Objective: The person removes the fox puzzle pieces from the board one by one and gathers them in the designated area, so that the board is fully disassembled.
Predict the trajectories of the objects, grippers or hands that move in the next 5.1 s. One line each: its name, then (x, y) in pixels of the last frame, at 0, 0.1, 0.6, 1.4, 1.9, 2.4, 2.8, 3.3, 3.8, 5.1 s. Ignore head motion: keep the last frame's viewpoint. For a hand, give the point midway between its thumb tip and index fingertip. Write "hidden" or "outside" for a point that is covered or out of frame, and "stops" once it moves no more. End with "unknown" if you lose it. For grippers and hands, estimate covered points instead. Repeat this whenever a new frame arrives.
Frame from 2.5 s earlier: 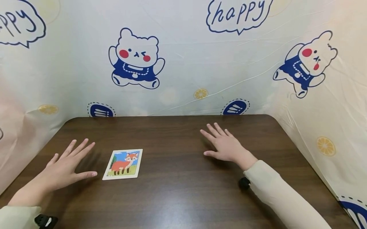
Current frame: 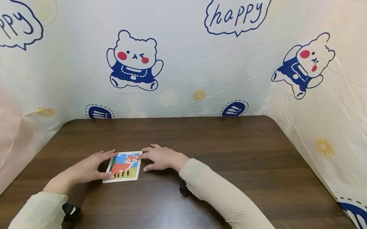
wooden fox puzzle board: (122, 167) (123, 167) (133, 166) (155, 166) (170, 166) (182, 167) (188, 170) (191, 173) stops
puzzle piece with sky, cloud and treetop: (117, 159) (118, 159) (127, 159) (148, 158) (163, 158) (174, 159) (180, 162) stops
puzzle piece with blue sky and fox ear: (124, 159) (125, 159) (135, 159) (156, 158) (170, 157) (181, 158) (188, 161) (190, 164) stops
corner puzzle piece with orange fox head: (134, 158) (134, 158) (143, 158) (164, 157) (178, 157) (189, 158) (196, 161) (198, 164) hidden hidden
puzzle piece with green tree and fox back: (115, 167) (116, 167) (126, 167) (147, 166) (161, 166) (174, 167) (180, 170) (183, 173) stops
left hand: (111, 166) (112, 166) (121, 167) (142, 166) (155, 166) (167, 167) (175, 170) (175, 172) (171, 173) (171, 173)
right hand: (134, 164) (134, 164) (143, 163) (163, 164) (177, 164) (189, 165) (196, 170) (198, 172) (181, 166) (177, 165)

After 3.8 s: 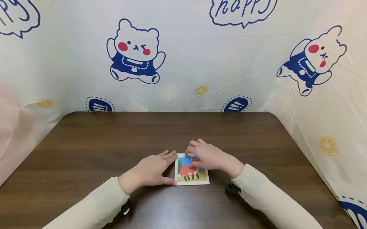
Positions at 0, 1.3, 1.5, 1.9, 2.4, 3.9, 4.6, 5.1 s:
puzzle piece with sky, cloud and treetop: (182, 160) (182, 160) (182, 160) (182, 159) (182, 159) (214, 151) (214, 153) hidden
right hand: (182, 162) (177, 161) (178, 161) (177, 159) (176, 158) (209, 147) (211, 148) (191, 154)

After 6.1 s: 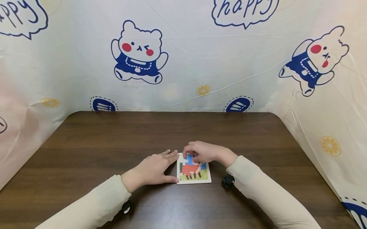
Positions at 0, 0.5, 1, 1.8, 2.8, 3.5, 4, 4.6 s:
puzzle piece with blue sky and fox ear: (191, 159) (191, 159) (190, 158) (190, 157) (205, 148) (221, 148) (228, 150) (229, 151)
right hand: (182, 161) (183, 161) (182, 161) (182, 157) (197, 147) (213, 146) (220, 148) (223, 148)

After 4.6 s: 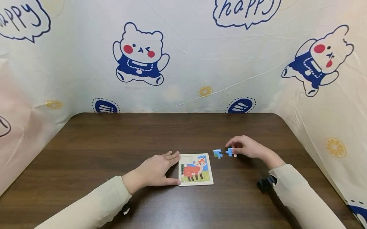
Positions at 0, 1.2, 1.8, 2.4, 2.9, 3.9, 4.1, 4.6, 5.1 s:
corner puzzle piece with orange fox head: (202, 160) (202, 160) (203, 159) (202, 159) (203, 159) (214, 155) (216, 154) (226, 154) (238, 154)
right hand: (225, 149) (198, 159) (195, 164) (194, 163) (194, 159) (204, 153) (208, 152) (219, 152) (231, 152)

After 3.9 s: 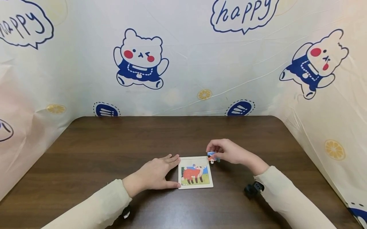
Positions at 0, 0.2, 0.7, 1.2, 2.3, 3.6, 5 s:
corner puzzle piece with orange fox head: (213, 157) (215, 156) (225, 156) (237, 156) (244, 157) stops
right hand: (204, 155) (207, 155) (218, 154) (230, 154) (239, 153) (190, 158) (183, 171)

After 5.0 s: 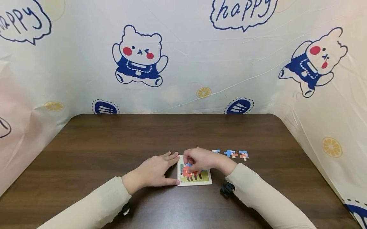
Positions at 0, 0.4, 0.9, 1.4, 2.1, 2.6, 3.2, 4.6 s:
puzzle piece with green tree and fox back: (186, 169) (186, 169) (186, 169) (193, 167) (205, 163) (213, 161) (220, 164) (221, 168)
right hand: (182, 169) (181, 168) (182, 167) (188, 165) (199, 161) (209, 160) (216, 163) (194, 162)

